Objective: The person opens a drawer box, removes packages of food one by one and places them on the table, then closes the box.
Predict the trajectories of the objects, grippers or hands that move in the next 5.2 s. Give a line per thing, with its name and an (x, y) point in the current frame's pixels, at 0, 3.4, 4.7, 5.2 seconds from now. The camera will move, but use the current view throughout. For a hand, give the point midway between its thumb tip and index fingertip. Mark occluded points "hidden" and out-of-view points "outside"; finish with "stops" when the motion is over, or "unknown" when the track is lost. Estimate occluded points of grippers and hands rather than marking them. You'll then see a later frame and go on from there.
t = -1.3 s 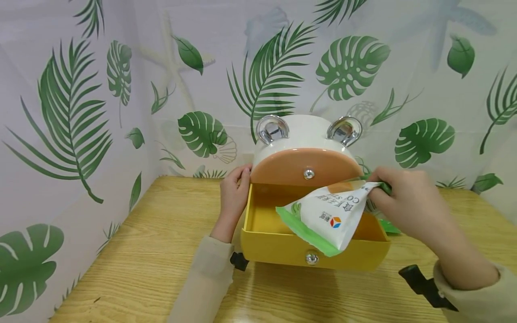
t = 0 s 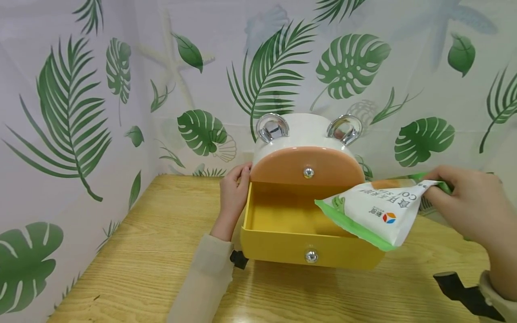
white and green corn starch bag: (383, 208) (442, 250) hidden hidden
right hand: (420, 184) (464, 228) unknown

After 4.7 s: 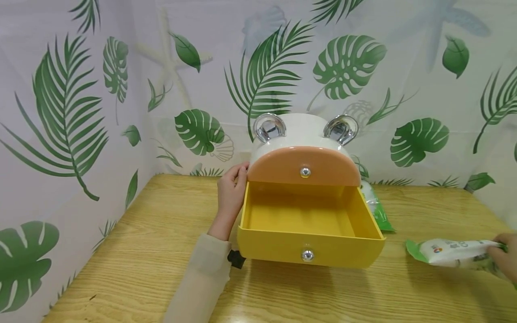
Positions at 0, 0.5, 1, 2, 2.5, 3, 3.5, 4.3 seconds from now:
white and green corn starch bag: hidden hidden (444, 268) (440, 272) (448, 270) (456, 269) (453, 261) (434, 239)

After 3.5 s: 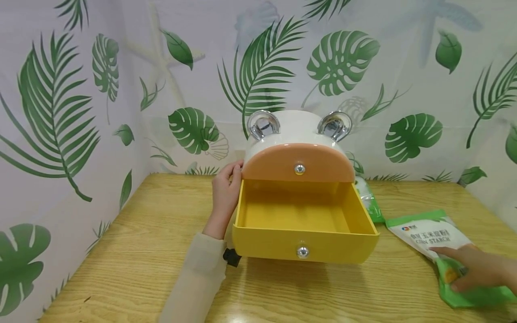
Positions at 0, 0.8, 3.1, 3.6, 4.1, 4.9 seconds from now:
white and green corn starch bag: (447, 254) (427, 232) (399, 203) (398, 201) (405, 200) (405, 200)
right hand: (432, 258) (413, 237) (389, 212) (391, 208) (387, 193) (383, 189)

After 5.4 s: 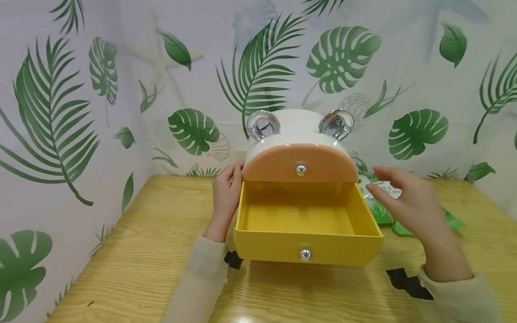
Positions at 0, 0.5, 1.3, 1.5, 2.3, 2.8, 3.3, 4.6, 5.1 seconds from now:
yellow drawer: (305, 231) (305, 231) (305, 231) (305, 231) (305, 227) (303, 222) (303, 222) (300, 212) (300, 208)
right hand: (369, 177) (359, 193) (310, 259) (305, 261) (304, 247) (302, 238) (301, 239) (300, 221) (299, 216)

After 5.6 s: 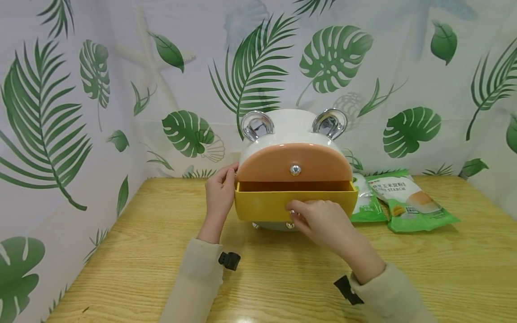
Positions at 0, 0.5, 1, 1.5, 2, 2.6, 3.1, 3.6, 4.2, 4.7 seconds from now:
gray drawer: (283, 225) (283, 225) (283, 225) (283, 225) (283, 225) (283, 225) (291, 219) (292, 224) (292, 229) (294, 235)
right hand: (294, 210) (294, 206) (295, 203) (293, 205) (293, 223) (291, 227) (294, 226) (296, 231) (296, 237) (297, 244)

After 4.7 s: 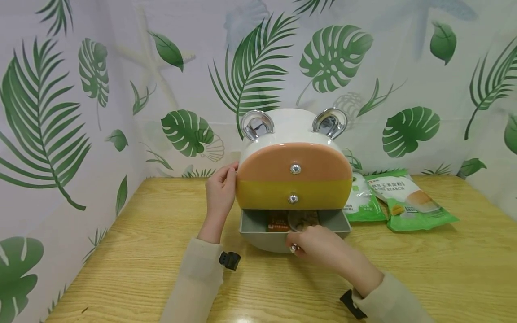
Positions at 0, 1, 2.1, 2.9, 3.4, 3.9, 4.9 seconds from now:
gray drawer: (294, 234) (297, 242) (298, 250) stops
orange and green soup mix packet: (292, 221) (292, 221) (292, 221) (292, 221) (292, 221) (308, 238) (297, 239)
right hand: (297, 243) (301, 257) (304, 268) (318, 236) (318, 239) (313, 242) (305, 232)

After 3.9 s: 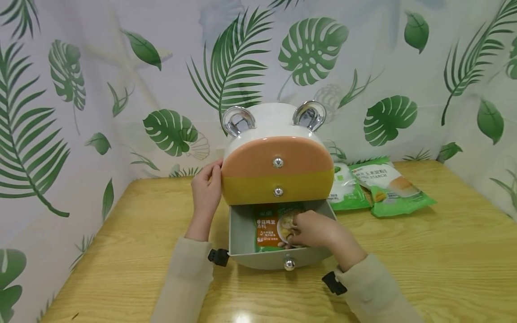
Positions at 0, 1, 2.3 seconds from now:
orange and green soup mix packet: (282, 229) (273, 231) (262, 232)
right hand: (300, 233) (292, 223) (293, 209)

